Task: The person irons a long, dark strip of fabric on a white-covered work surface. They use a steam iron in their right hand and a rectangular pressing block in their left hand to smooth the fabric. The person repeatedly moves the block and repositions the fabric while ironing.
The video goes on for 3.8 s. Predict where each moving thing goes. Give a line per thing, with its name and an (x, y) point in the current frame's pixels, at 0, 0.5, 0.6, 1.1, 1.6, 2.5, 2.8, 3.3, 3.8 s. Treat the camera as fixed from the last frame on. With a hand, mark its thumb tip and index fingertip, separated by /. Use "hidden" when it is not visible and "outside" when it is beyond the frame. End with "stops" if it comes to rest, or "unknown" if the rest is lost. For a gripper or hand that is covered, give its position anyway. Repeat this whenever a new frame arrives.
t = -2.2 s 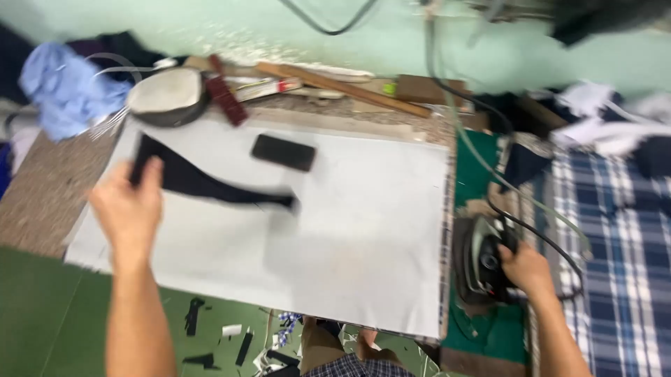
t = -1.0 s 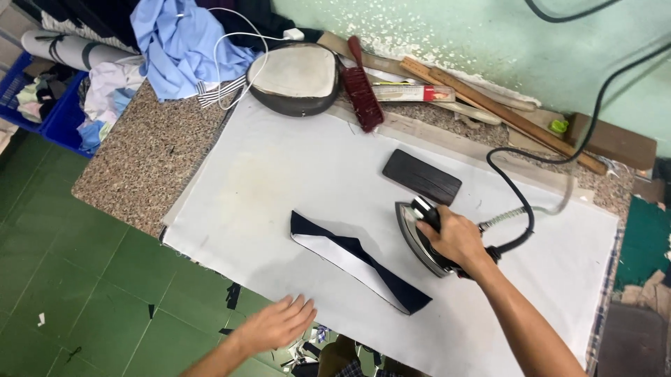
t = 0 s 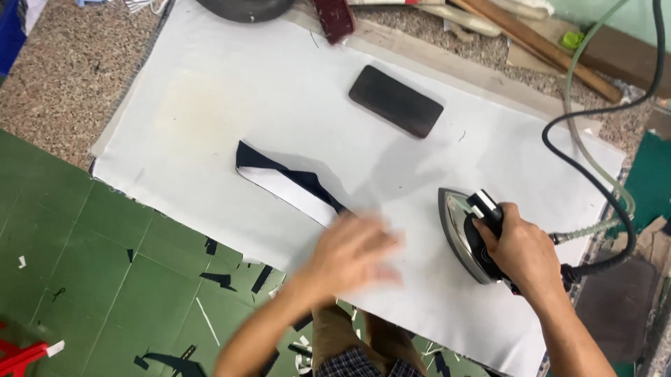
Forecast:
dark navy fabric strip: (304, 192) (309, 199) (307, 201) (306, 210) (302, 212) (305, 215) (297, 210) (295, 210) (290, 216)
steam iron: (482, 237) (478, 237) (479, 238) (452, 254) (382, 236) (398, 246) (397, 246) (401, 246) (386, 236)
left hand: (386, 289)/(397, 259) (339, 229)/(373, 219) (339, 232)/(369, 223) (339, 251)/(354, 243) (345, 255)/(352, 250) (308, 229)/(302, 202) (283, 222)/(278, 191) (349, 249)/(347, 214) (331, 259)/(327, 228)
right hand: (478, 222)/(502, 222) (474, 221)/(501, 220) (473, 223)/(500, 219) (452, 247)/(465, 217) (365, 234)/(384, 215) (381, 257)/(399, 239) (380, 256)/(398, 239) (379, 257)/(394, 239) (368, 245)/(383, 227)

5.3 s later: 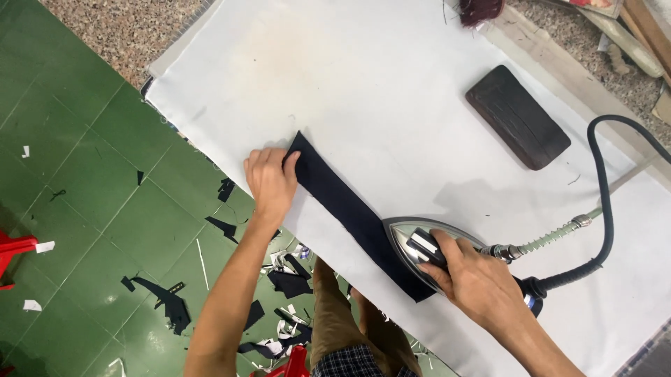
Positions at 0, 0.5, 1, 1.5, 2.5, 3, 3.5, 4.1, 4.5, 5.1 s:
steam iron: (449, 258) (437, 245) (434, 246) (442, 249) (410, 222) (404, 219) (402, 218) (409, 230) (406, 228) (421, 226)
dark rectangular pressing block: (518, 116) (518, 116) (518, 116) (518, 116) (518, 116) (518, 116) (518, 116) (513, 122) (505, 119) (505, 119)
dark red hand brush: (480, 9) (480, 9) (480, 9) (480, 9) (480, 9) (480, 9) (480, 9) (480, 9) outside outside
left hand: (297, 152)/(286, 164) (295, 153)/(287, 161) (332, 192)/(334, 183) (367, 242)/(363, 207) (361, 237)/(351, 207) (302, 159)/(277, 160) (298, 141)/(276, 129) (488, 145)/(527, 123) (498, 41)/(472, 17) (447, 119)/(473, 88)
right hand: (424, 267)/(438, 234) (415, 245)/(437, 227) (414, 251)/(432, 228) (420, 258)/(443, 230) (383, 221)/(405, 202) (376, 223)/(398, 204) (371, 224)/(389, 200) (370, 221)/(388, 210) (364, 222)/(383, 212) (374, 219)/(384, 191)

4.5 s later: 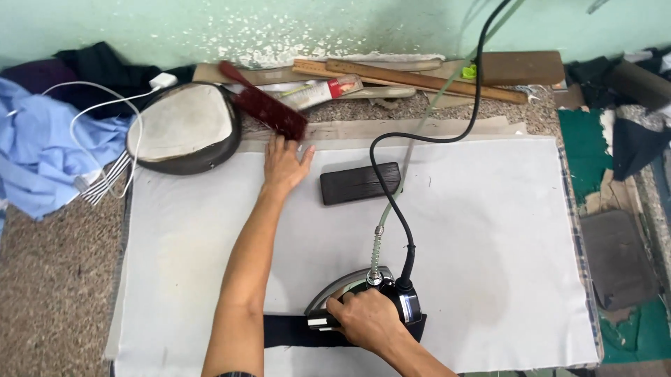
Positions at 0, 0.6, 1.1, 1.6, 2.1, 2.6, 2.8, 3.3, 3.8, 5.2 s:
steam iron: (365, 304) (363, 307) (362, 304) (366, 300) (333, 305) (326, 305) (326, 305) (317, 304) (305, 306) (285, 309)
left hand: (315, 148)/(292, 142) (326, 216)/(322, 190) (324, 341)/(302, 314) (323, 345)/(303, 323) (321, 342)/(298, 326) (317, 343)/(291, 329) (308, 333)/(282, 320) (298, 343)/(272, 326) (297, 343)/(271, 327) (298, 335)/(260, 327)
right hand: (336, 327)/(341, 308) (330, 333)/(323, 305) (348, 327)/(340, 303) (355, 311)/(352, 285) (320, 317)/(319, 291) (317, 317)/(310, 295) (316, 317)/(310, 297) (307, 317)/(305, 291) (297, 317)/(290, 293) (271, 325)/(277, 295)

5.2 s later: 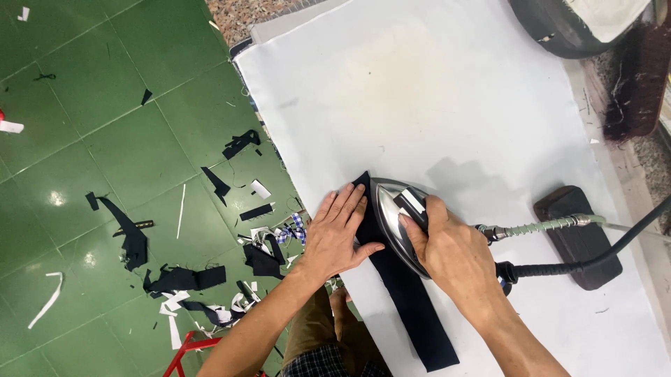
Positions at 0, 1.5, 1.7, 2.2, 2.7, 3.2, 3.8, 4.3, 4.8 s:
steam iron: (428, 230) (439, 244) (443, 245) (436, 238) (440, 248) (455, 294) (459, 301) (431, 254) (427, 248)
dark rectangular pressing block: (578, 237) (543, 298) (544, 303) (552, 306) stops
left hand: (389, 249)/(369, 198) (537, 325)/(560, 285) (534, 327)/(561, 294) (535, 361)/(549, 339) (376, 282)/(373, 244) (390, 245)/(396, 204) (382, 241)/(391, 206) (381, 242)/(383, 192) outside
right hand: (404, 223)/(430, 209) (405, 223)/(427, 220) (407, 221)/(429, 219) (407, 210)/(433, 209) (415, 226)/(433, 219) (434, 285)/(449, 269) (440, 292)/(467, 280) (410, 240)/(437, 233) (398, 226)/(420, 225)

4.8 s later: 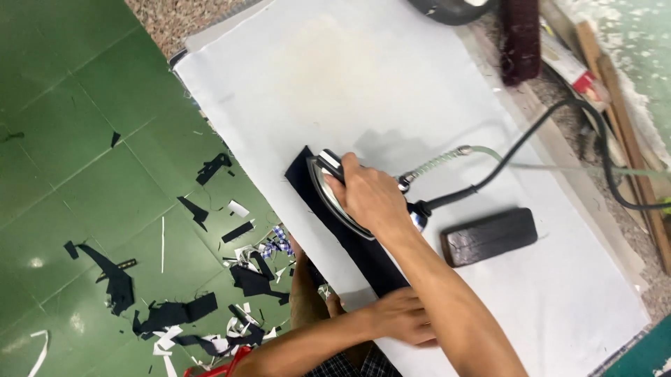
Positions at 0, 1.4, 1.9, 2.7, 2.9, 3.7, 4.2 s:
steam iron: (359, 196) (371, 214) (374, 212) (373, 209) (375, 212) (379, 208) (418, 267)
dark rectangular pressing block: (489, 237) (487, 282) (425, 354) (272, 247) (311, 122) (394, 101) (394, 101)
left hand: (443, 342)/(442, 316) (482, 296)/(492, 287) outside/(418, 341) (263, 257)/(264, 239) (313, 159)/(306, 116) (328, 138)/(330, 100) (353, 234)/(360, 202)
right hand: (328, 180)/(350, 178) (337, 196)/(360, 194) (339, 193)/(366, 191) (338, 195)/(357, 180) (341, 199)/(359, 188) (339, 200)/(355, 180) (392, 274)/(404, 259)

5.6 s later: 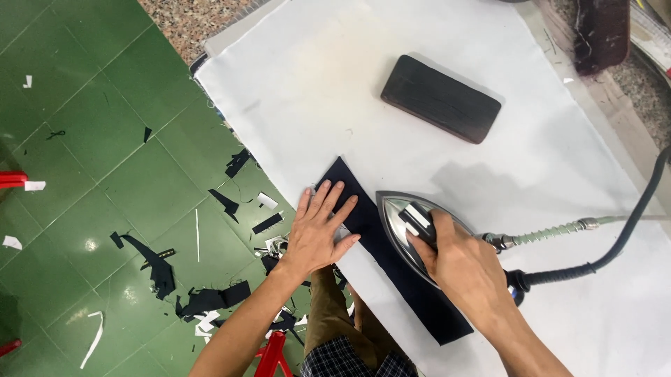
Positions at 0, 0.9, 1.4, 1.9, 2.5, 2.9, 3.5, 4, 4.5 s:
steam iron: (436, 243) (397, 204) (387, 196) (372, 179) (384, 187) (392, 186) stops
dark rectangular pressing block: (440, 98) (440, 98) (440, 98) (440, 98) (442, 104) (433, 109) (426, 108) stops
left hand: (360, 234)/(356, 197) (361, 221)/(338, 176) (358, 219)/(336, 177) (350, 221)/(331, 181) (415, 90)/(421, 58) (405, 131)/(459, 98) (398, 116)/(450, 89) (403, 109)/(442, 83) (401, 111)/(442, 84)
right hand: (412, 239)/(435, 219) (369, 198)/(395, 179) (360, 191)/(389, 170) (337, 169)/(367, 156) (339, 168)/(358, 167) (347, 175)/(356, 180) (357, 174)/(361, 179) (362, 180)/(365, 187) (365, 181)/(366, 185)

